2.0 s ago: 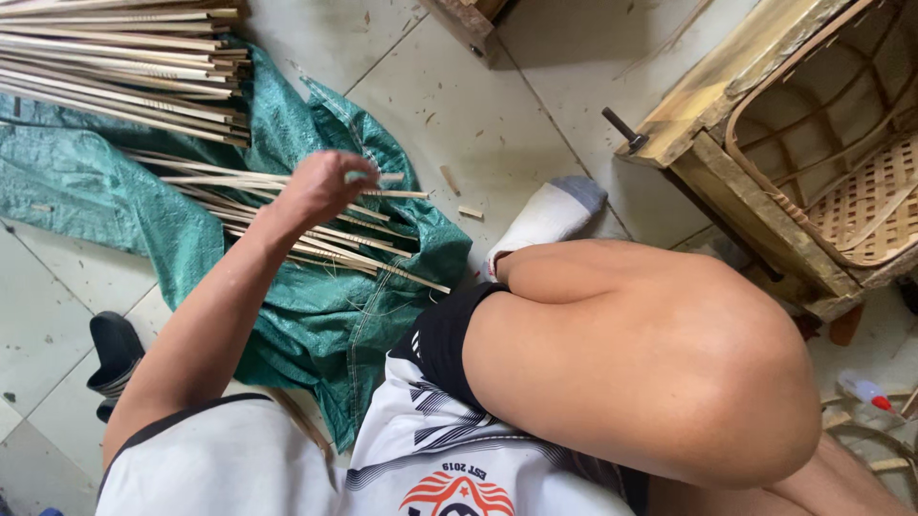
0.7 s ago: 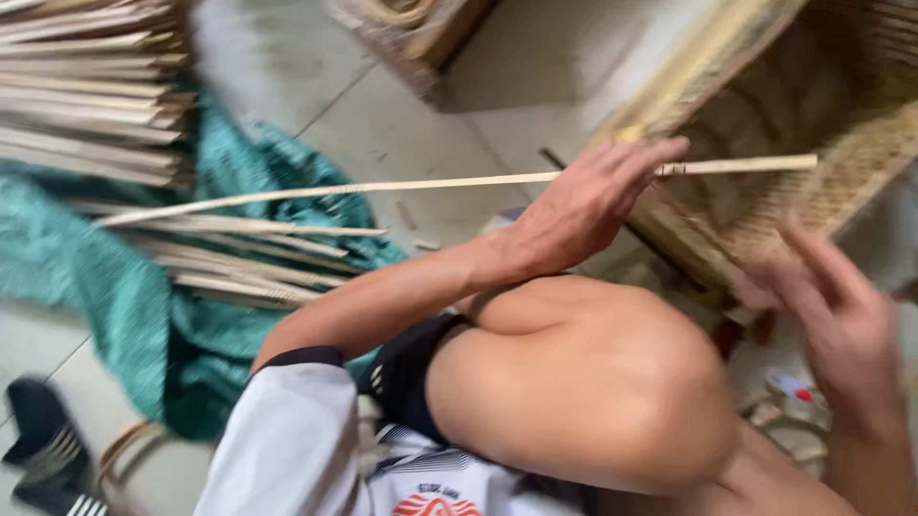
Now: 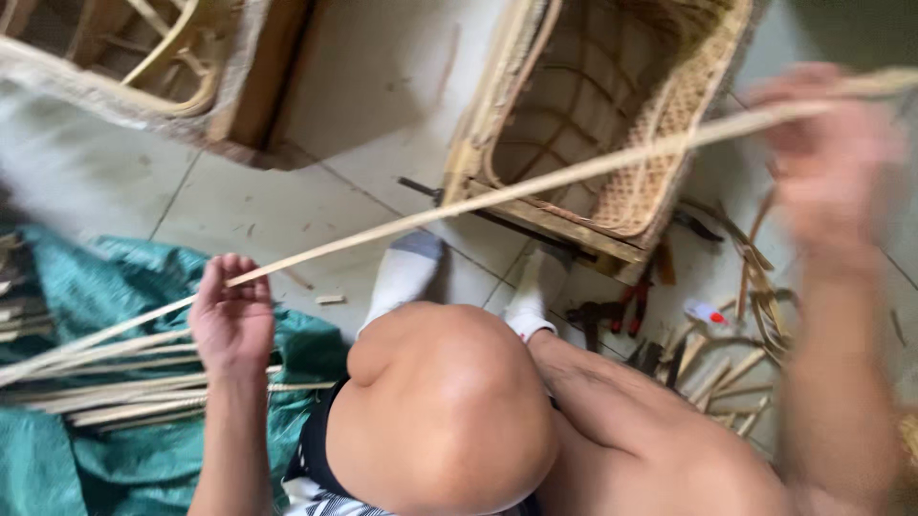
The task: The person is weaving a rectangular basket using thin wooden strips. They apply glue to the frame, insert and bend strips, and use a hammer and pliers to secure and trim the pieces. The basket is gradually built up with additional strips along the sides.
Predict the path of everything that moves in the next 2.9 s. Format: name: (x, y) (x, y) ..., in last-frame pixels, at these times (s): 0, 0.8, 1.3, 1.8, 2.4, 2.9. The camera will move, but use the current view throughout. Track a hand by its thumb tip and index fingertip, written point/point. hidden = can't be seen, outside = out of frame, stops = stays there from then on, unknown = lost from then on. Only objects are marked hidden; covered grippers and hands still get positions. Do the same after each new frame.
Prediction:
long thin wooden strip: (438, 214) (634, 487) outside (722, 307) (649, 167) (638, 191)
left hand: (206, 260)/(217, 256) outside (543, 94)/(562, 71) (533, 102)/outside (491, 100)/(523, 25) (481, 93)/(519, 25)
right hand: (773, 67)/(747, 51) (899, 165)/(820, 141) (880, 164)/(811, 123) (855, 209)/(917, 185) (646, 121)/(684, 76) (642, 125)/(671, 85)

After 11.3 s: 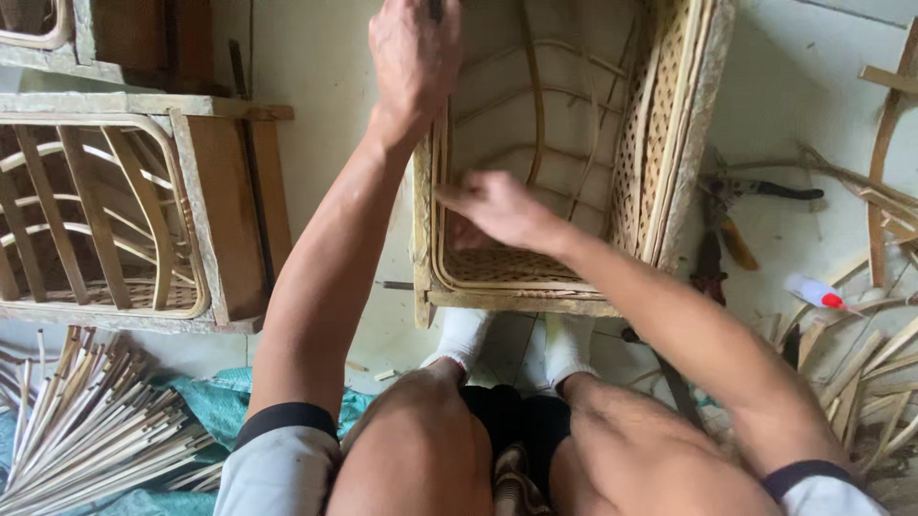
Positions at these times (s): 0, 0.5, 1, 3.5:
long thin wooden strip: (531, 287) (527, 295) (556, 286) (538, 302)
left hand: outside/(438, 1) (446, 7)/(430, 21) (440, 6)/outside outside
right hand: (441, 195)/(443, 208) (435, 237)/(469, 249) (451, 297)/(455, 263) unknown

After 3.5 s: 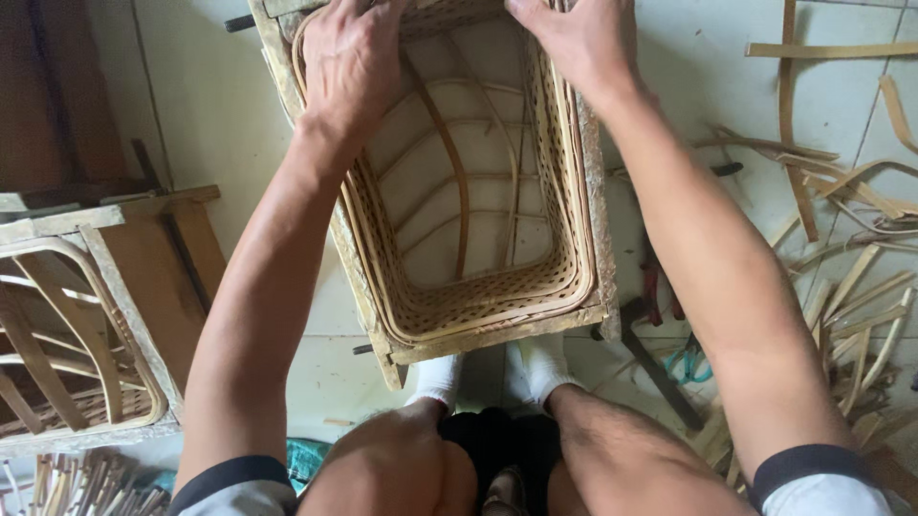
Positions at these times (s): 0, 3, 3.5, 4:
left hand: (379, 19)/outside (370, 5)/outside outside (355, 44)/(372, 40)

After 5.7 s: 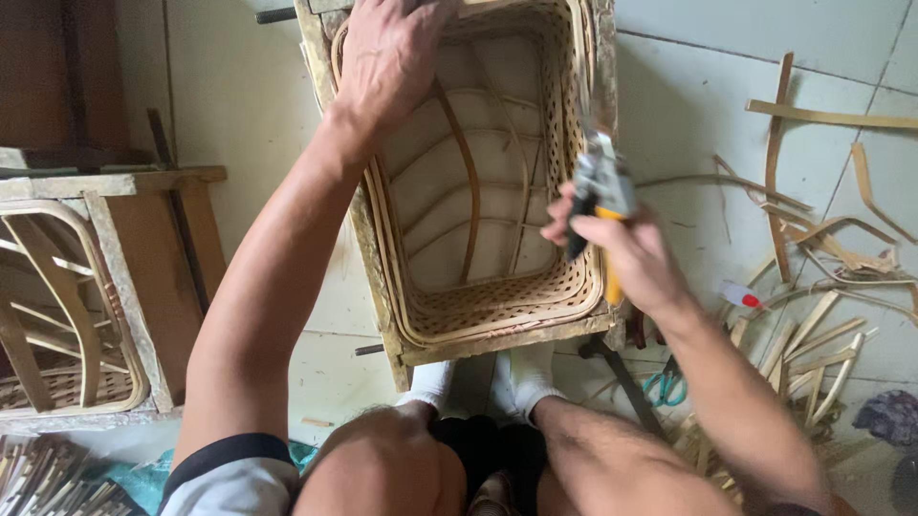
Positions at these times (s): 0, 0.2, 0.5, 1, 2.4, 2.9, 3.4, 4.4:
orange and black pruning shears: (602, 193) (544, 164) (502, 132) (501, 127) (492, 105) (488, 97) (777, 104) (712, 162)
right hand: (583, 223)/(563, 197) (526, 186)/(516, 164) (483, 155)/(495, 156) (483, 151)/(488, 151) (479, 131)/(490, 138) (470, 117)/(485, 139) (712, 103)/(732, 93) (470, 2)/(464, 21)

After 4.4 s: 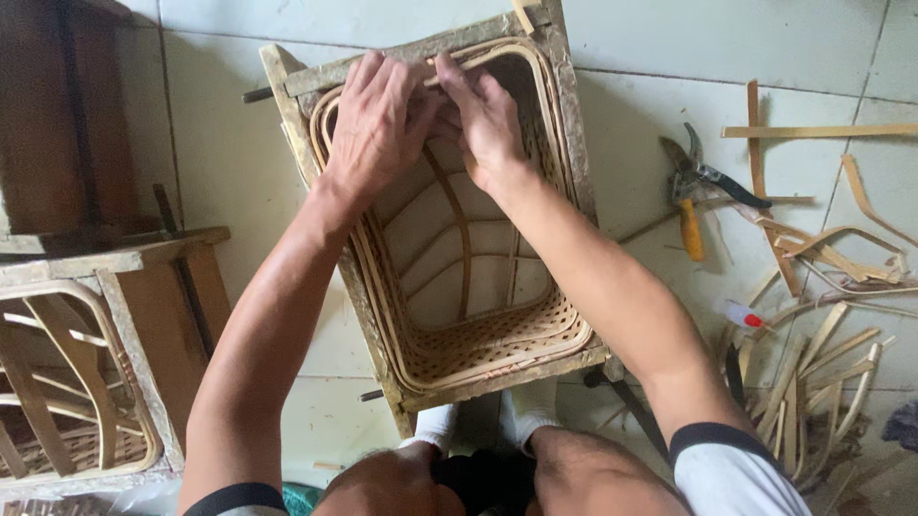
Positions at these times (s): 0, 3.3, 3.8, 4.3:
long thin wooden strip: (496, 367) (506, 345) (540, 371) (555, 351)
woven basket in wooden frame: (452, 215) (473, 210) (481, 259) (467, 228)
right hand: (445, 65)/(443, 79) (597, 351)/(576, 304) (561, 405)/(537, 363) (490, 401)/(466, 356)

